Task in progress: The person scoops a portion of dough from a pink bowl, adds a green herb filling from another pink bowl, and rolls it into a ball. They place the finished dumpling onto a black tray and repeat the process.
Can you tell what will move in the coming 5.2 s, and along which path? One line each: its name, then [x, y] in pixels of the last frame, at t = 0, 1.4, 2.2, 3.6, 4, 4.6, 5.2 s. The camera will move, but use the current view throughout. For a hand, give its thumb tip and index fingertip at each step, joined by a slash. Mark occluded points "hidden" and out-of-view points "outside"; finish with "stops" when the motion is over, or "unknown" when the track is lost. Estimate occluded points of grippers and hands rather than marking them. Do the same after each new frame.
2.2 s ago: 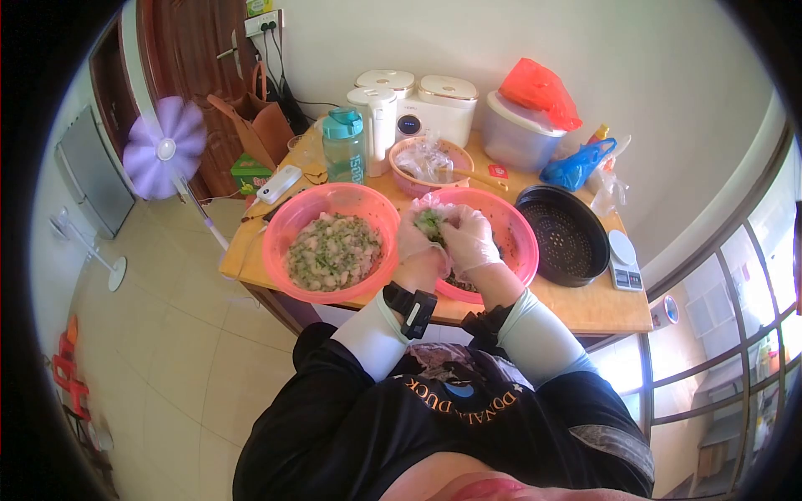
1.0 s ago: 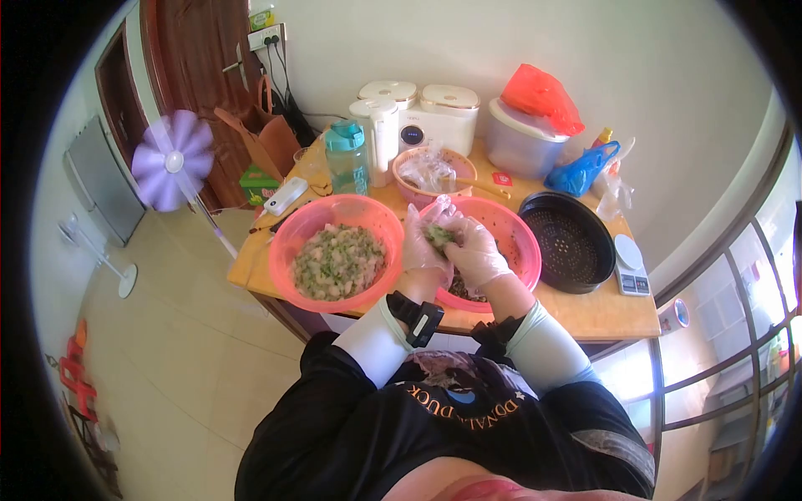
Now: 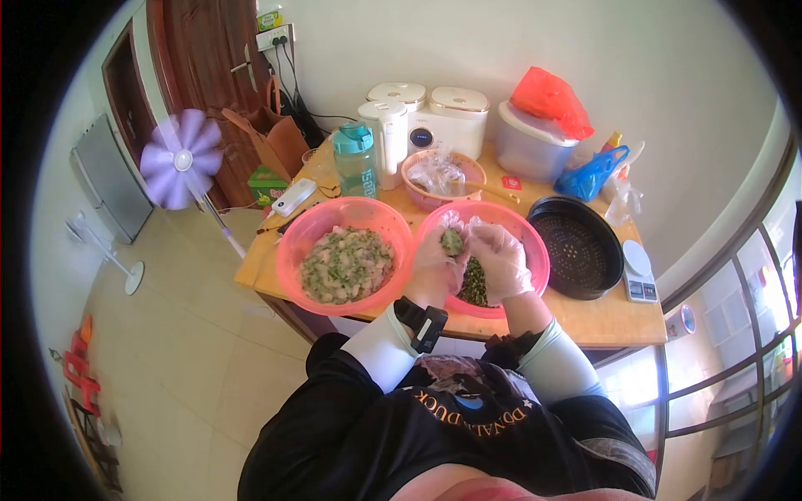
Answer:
green-flecked dough dumpling: [452, 242] [458, 242] [463, 256] [458, 247] hidden hidden hidden
left hand: [442, 220]/[451, 223] [437, 219]/[461, 218] [441, 222]/[486, 234] [434, 225]/[460, 212] [448, 224]/[473, 219] stops
right hand: [470, 243]/[470, 226] [455, 257]/[462, 231] [464, 242]/[462, 249] [467, 213]/[456, 213] [446, 242]/[442, 237] [451, 253]/[447, 250] [453, 247]/[453, 246]

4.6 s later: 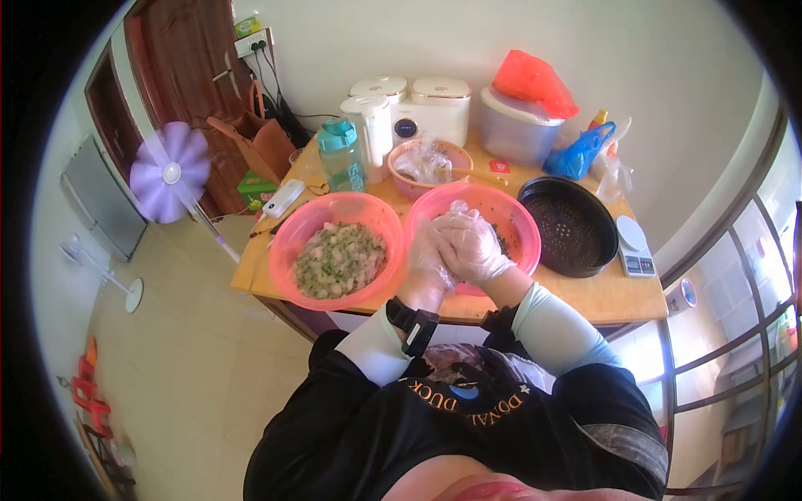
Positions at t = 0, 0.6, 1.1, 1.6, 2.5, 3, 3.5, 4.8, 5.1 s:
green-flecked dough dumpling: hidden hidden [480, 226] [479, 224] [459, 232] [444, 237] [450, 236] [544, 209] [533, 207]
left hand: [436, 215]/[463, 207] [415, 209]/[465, 203] [466, 202]/[473, 182] [464, 195]/[470, 179] [431, 211]/[456, 203] [432, 210]/[457, 201] [409, 200]/[458, 195] [445, 204]/[465, 210] [448, 209]/[470, 214]
right hand: [440, 239]/[436, 237] [442, 232]/[441, 232] [489, 196]/[473, 196] [485, 200]/[474, 197] [435, 230]/[429, 206] [450, 223]/[444, 198] [452, 253]/[439, 210] [541, 208]/[533, 202] [526, 213]/[523, 210]

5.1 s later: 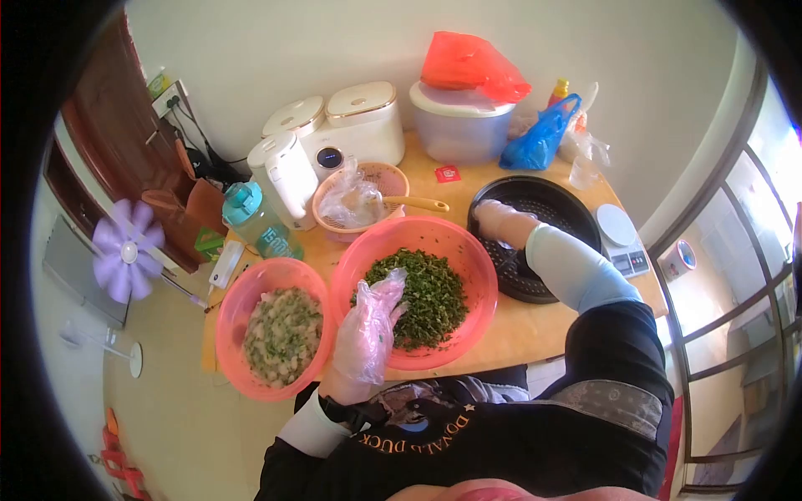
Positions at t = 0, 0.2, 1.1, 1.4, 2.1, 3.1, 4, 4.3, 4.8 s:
left hand: [357, 287]/[394, 277] [359, 290]/[395, 282] [331, 281]/[372, 265] [256, 275]/[301, 247] [284, 357]/[294, 333] [278, 332]/[284, 325] [263, 324]/[277, 308] [279, 347]/[297, 324] [260, 317]/[266, 308]
right hand: [483, 229]/[480, 224] [486, 235]/[480, 217] [506, 213]/[504, 194] [470, 261]/[462, 245] [421, 342]/[430, 339] [419, 342]/[434, 345] stops

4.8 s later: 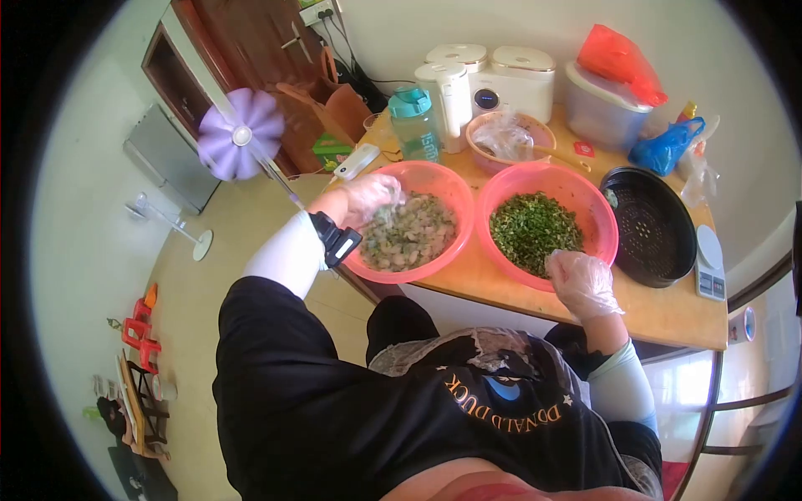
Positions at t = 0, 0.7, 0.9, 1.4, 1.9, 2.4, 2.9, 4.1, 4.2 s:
green-flecked dough portion: [393, 204] [444, 206] hidden hidden hidden hidden [486, 224] [513, 215] [511, 213]
left hand: [398, 204]/[405, 199] [442, 172]/[454, 178] [452, 182]/[465, 179] [473, 198]/[501, 181] [471, 193]/[507, 176] [452, 195]/[490, 169] [459, 198]/[494, 178] [498, 198]/[522, 189] [509, 209]/[522, 195]
right hand: [550, 263]/[560, 274] [452, 220]/[451, 189] [452, 234]/[447, 205] [465, 222]/[454, 186] [444, 216]/[465, 165] [451, 202]/[469, 156] [488, 153]/[486, 145] [512, 211]/[511, 203] [510, 216]/[509, 205]

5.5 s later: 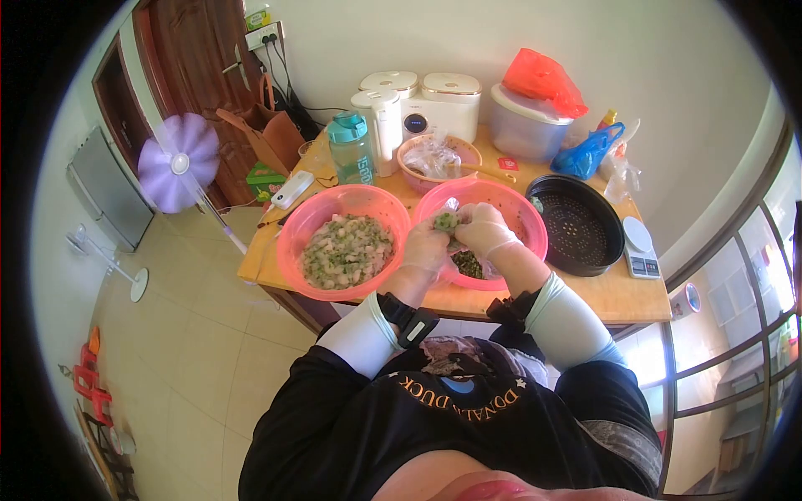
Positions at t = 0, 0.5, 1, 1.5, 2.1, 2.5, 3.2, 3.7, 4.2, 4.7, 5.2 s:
left hand: [452, 233]/[460, 212] [452, 217]/[469, 202] [448, 230]/[457, 206] [448, 219]/[462, 201] [438, 212]/[456, 205] [436, 213]/[453, 209] [438, 210]/[456, 208] [437, 209]/[456, 206] [435, 212]/[455, 206] [436, 217]/[453, 206] [444, 220]/[461, 204]

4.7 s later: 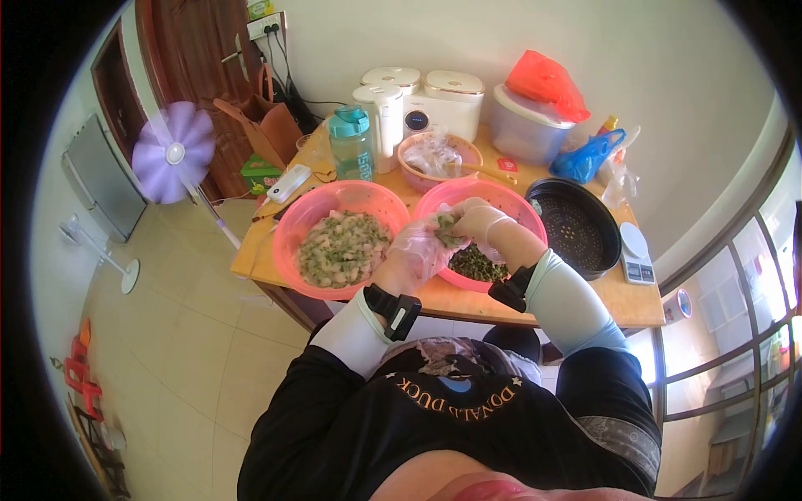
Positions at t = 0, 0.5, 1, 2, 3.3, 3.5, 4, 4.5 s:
left hand: [438, 217]/[455, 206] [447, 220]/[464, 205] [449, 215]/[464, 204] [447, 220]/[459, 209] [420, 200]/[456, 198] [427, 201]/[448, 194] [438, 205]/[462, 197] [436, 204]/[453, 193]
right hand: [445, 232]/[441, 232] [450, 230]/[445, 229] [453, 228]/[446, 225] [448, 218]/[445, 225] [444, 215]/[439, 218] [441, 218]/[436, 219] [445, 223]/[450, 220] [453, 220]/[445, 216]

